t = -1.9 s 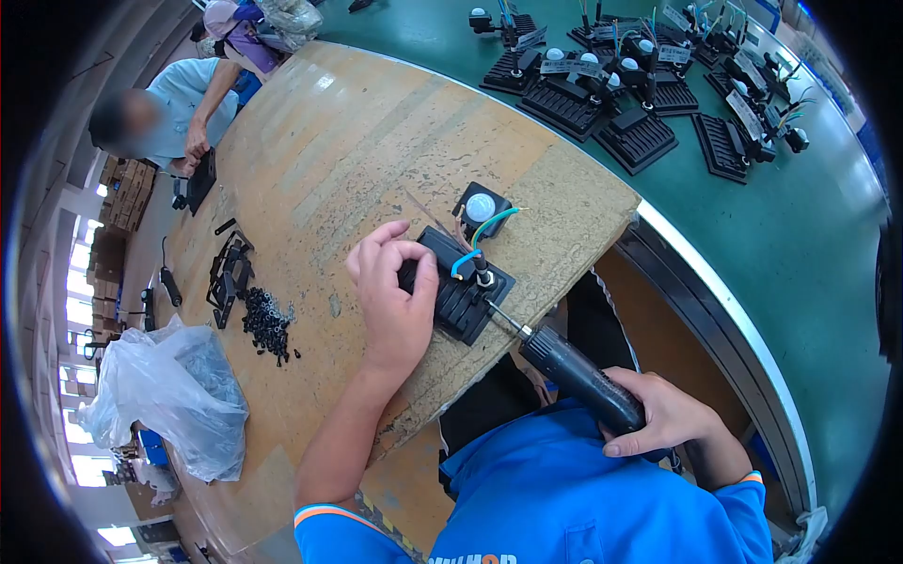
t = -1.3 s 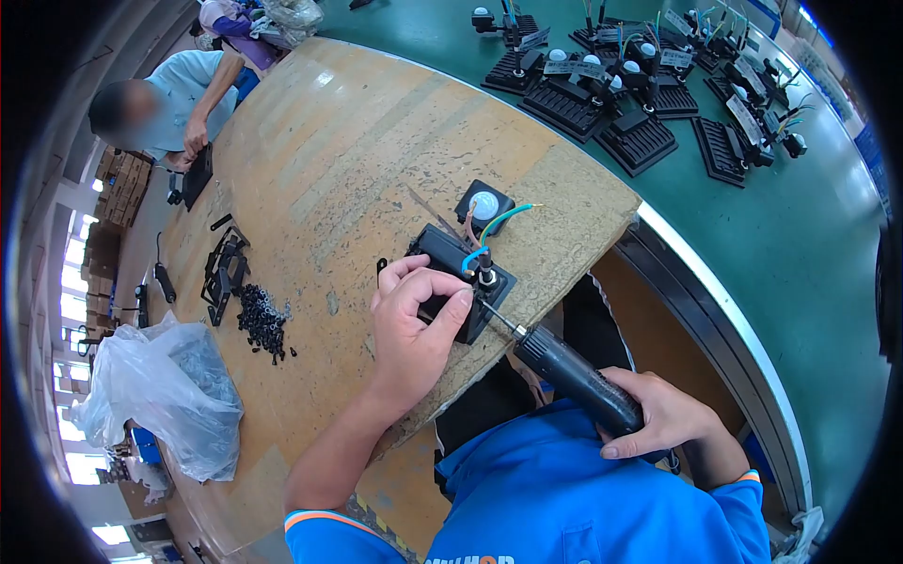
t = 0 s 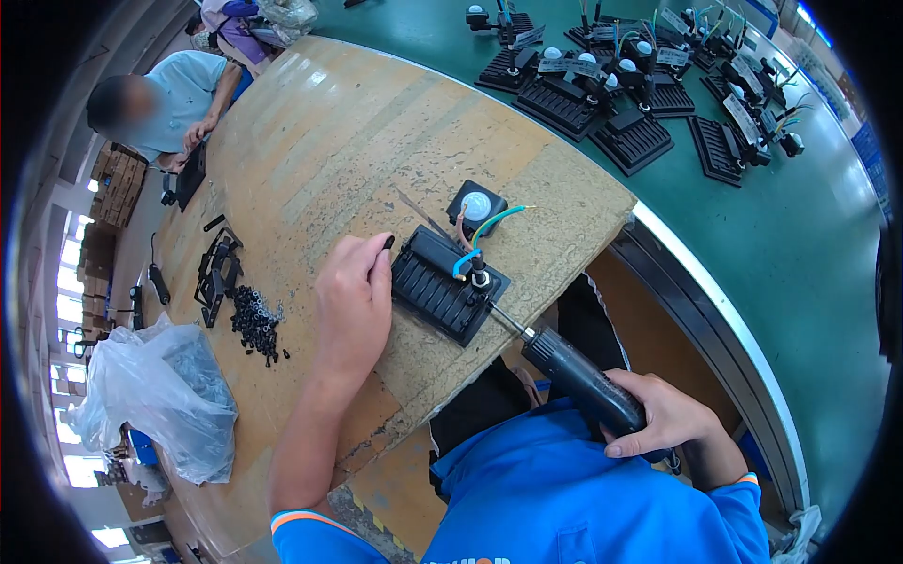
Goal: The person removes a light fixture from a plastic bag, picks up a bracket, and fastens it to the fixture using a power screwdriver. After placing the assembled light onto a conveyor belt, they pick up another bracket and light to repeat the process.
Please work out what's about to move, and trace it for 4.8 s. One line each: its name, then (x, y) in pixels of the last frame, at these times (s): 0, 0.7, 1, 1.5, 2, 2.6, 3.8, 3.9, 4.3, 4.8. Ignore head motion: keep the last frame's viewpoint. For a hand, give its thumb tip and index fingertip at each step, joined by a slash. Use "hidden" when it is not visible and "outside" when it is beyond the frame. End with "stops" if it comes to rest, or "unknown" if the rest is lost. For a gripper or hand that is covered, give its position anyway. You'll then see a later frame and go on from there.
black power screwdriver: (580, 379) (583, 380) (587, 376) (586, 373) (590, 369) (596, 373) (641, 360) (639, 358) (652, 363) (648, 373)
black floodlight with sensor: (447, 285) (448, 286) (449, 284) (449, 283) (445, 284) (452, 281) (459, 266) (451, 256) (428, 279) (431, 246)
black metal bracket: (412, 310) (418, 315) (417, 310) (420, 311) (432, 318) (439, 317) hidden hidden (459, 273) (455, 219)
left hand: (382, 255)/(384, 241) (391, 252)/(392, 238) (390, 251)/(391, 236) (401, 244)/(403, 221) (432, 253)/(433, 233) (432, 252)/(437, 232) (488, 282)/(438, 206) (476, 255)/(419, 200) (458, 351)/(409, 270) (470, 325)/(444, 305)
right hand: (607, 461)/(587, 393) (611, 458)/(593, 389) (616, 457)/(596, 386) (615, 452)/(596, 381) (618, 442)/(600, 384) (627, 433)/(598, 400) (666, 430)/(627, 375) (665, 427)/(625, 371) (673, 431)/(638, 371) (665, 446)/(635, 373)

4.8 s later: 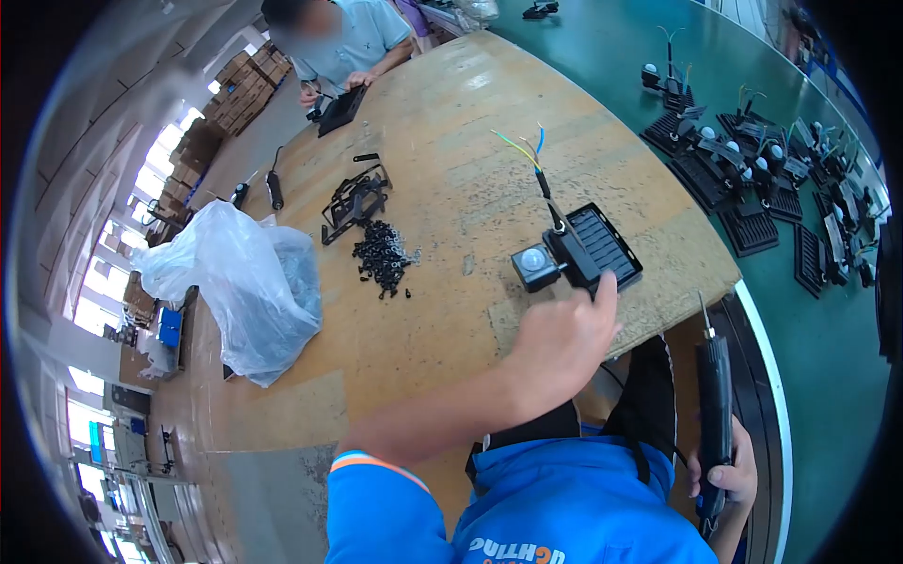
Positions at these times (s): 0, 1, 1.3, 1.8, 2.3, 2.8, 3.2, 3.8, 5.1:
black power screwdriver: (714, 412) (684, 406) (686, 419) (655, 436) (650, 432) (646, 429) (663, 419) (664, 410) (683, 429)
small black screw: hidden hidden hidden (589, 334) (587, 341) (589, 348) (610, 318) (610, 312) (639, 325)
left hand: (602, 323)/(589, 299) (410, 296)/(408, 290) (420, 296)/(424, 285) (578, 323)/(588, 323) (581, 327)/(592, 333) (578, 343)/(586, 333) (445, 291)/(444, 285) (432, 262)/(424, 261) (425, 269)/(422, 266)
right hand: (711, 473)/(700, 414) (687, 475)/(676, 417) (684, 495)/(676, 435) (661, 515)/(651, 447) (658, 511)/(647, 443) (651, 511)/(641, 442) (667, 497)/(657, 433) (663, 480)/(659, 432) (679, 501)/(674, 447)

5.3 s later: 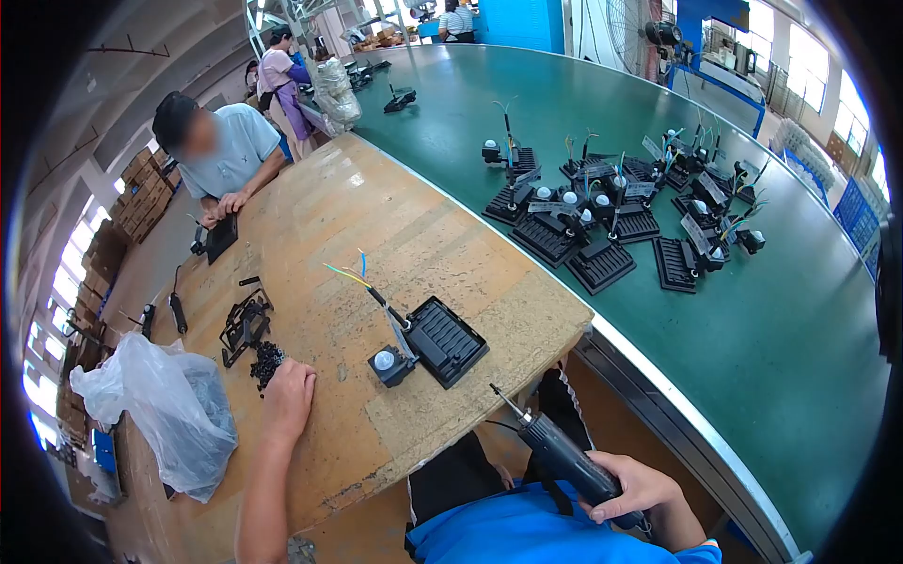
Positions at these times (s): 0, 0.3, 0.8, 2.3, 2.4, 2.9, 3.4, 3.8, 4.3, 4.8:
black power screwdriver: (569, 461) (567, 459) (577, 452) (561, 435) (562, 435) (562, 433) (562, 429) (561, 427) (547, 421) (548, 422)
black floodlight with sensor: (443, 341) (443, 341) (475, 355) (477, 342) (478, 342) (478, 339) (481, 337) stops
black metal bracket: (461, 320) (461, 320) (496, 334) (493, 323) (493, 323) (493, 319) stops
left hand: (310, 378)/(307, 374) (349, 350)/(363, 351) (428, 369)/(432, 368) (489, 368)/(484, 368) (489, 368)/(484, 368) (486, 366)/(482, 365) (489, 365)/(484, 368) (490, 363)/(487, 362) stops
right hand: (588, 520)/(571, 478) (586, 518)/(568, 478) (594, 508)/(575, 469) (593, 484)/(555, 452) (595, 483)/(551, 450) (600, 476)/(549, 445) (600, 468)/(548, 441) (598, 470)/(548, 440) (561, 468)/(544, 418) (569, 469)/(542, 425)

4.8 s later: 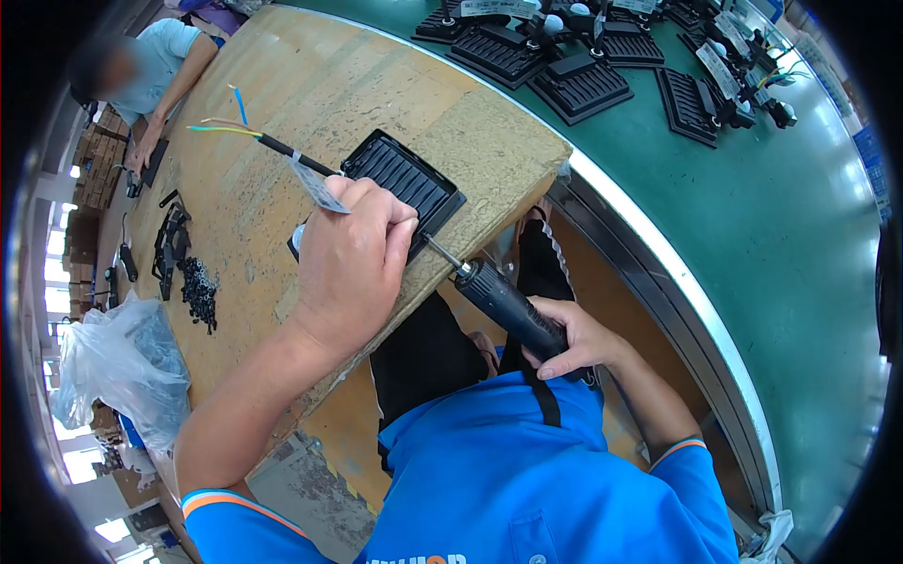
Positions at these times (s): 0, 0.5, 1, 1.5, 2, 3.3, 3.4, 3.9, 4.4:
black power screwdriver: (511, 310) (513, 308) (513, 306) (520, 309) (517, 306) (533, 314) (539, 311) (553, 308) (564, 302)
black floodlight with sensor: (401, 189) (403, 188) (400, 188) (396, 189) (399, 187) (413, 202) stops
black metal bracket: (420, 161) (417, 158) (419, 159) (421, 161) (417, 157) (396, 162) stops
small black screw: (426, 238) (427, 235) (427, 237) (421, 237) (426, 237) (447, 238) (450, 238) (453, 244) (440, 238)
left hand: (406, 224)/(399, 224) (407, 233)/(400, 225) (407, 228)/(397, 232) (409, 232)/(404, 232) (402, 233)/(400, 231) (372, 247)/(387, 213) stops
right hand: (540, 384)/(503, 312) (536, 379)/(509, 314) (542, 373)/(507, 311) (542, 375)/(518, 303) (544, 373)/(511, 315) (546, 384)/(534, 309) (553, 383)/(539, 304) (571, 387)/(559, 292) (594, 394)/(572, 298)

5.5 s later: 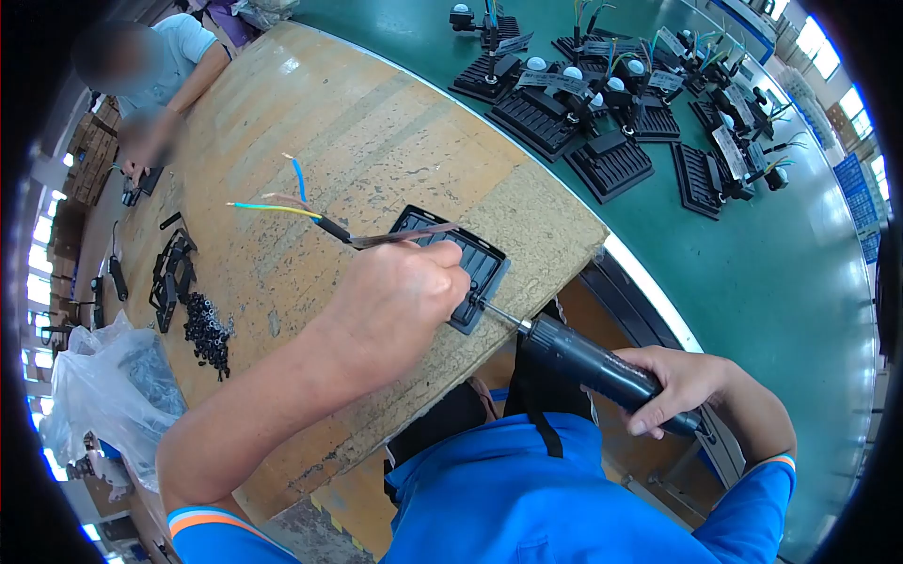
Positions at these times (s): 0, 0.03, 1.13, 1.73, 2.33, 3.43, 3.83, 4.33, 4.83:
black power screwdriver: (598, 371) (599, 371) (733, 302) (731, 289) (683, 322) (443, 148) (448, 169) (457, 121) (393, 149)
black floodlight with sensor: (447, 265) (447, 264) (367, 192) outside stops
black metal bracket: (461, 231) (462, 232) (407, 129) hidden hidden hidden hidden hidden hidden
black floodlight with sensor: hidden hidden (760, 116) (760, 116) (760, 116) (760, 116) (703, 62) (567, 7) (430, 8)
black floodlight with sensor: hidden hidden hidden hidden hidden hidden (673, 98) (528, 35) (382, 24)
left hand: (436, 314)/(450, 290) (436, 314)/(450, 290) (371, 203)/(359, 177) (437, 58)/(415, 26) (679, 366)/(666, 322) (462, 160)/(473, 183) (469, 171)/(481, 197) (480, 120)/(504, 144) (403, 154)/(433, 173)
right hand: (626, 437)/(590, 385) (627, 438)/(590, 384) (758, 317)/(719, 289) (752, 316)/(707, 287) (695, 431)/(685, 289) (774, 116)/(785, 120) (710, 57)/(713, 52) (566, 14)/(572, 1) (430, 11)/outside

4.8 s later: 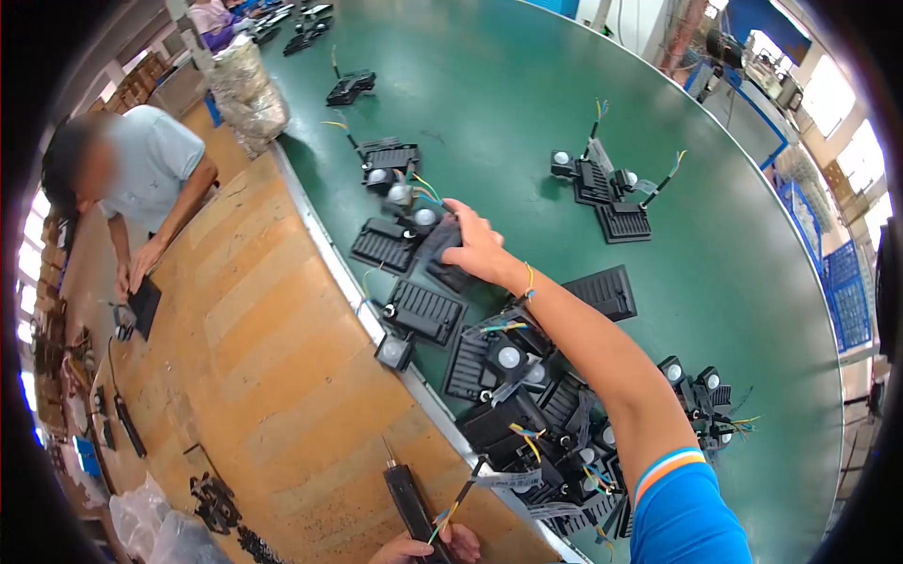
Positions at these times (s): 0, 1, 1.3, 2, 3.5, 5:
black power screwdriver: (415, 516) (392, 499) (386, 494) (395, 495) (419, 530) outside
black floodlight with sensor: (391, 159) (356, 121) (347, 111) (347, 111) (347, 111) hidden
black floodlight with sensor: (387, 243) (368, 241) (368, 241) (368, 241) (368, 241) hidden
black floodlight with sensor: (594, 180) (594, 180) (594, 180) (497, 185) (483, 267) hidden
black floodlight with sensor: (624, 221) (624, 221) (624, 221) (535, 197) (548, 302) hidden
black floodlight with sensor: (698, 402) hidden hidden hidden (617, 383) hidden

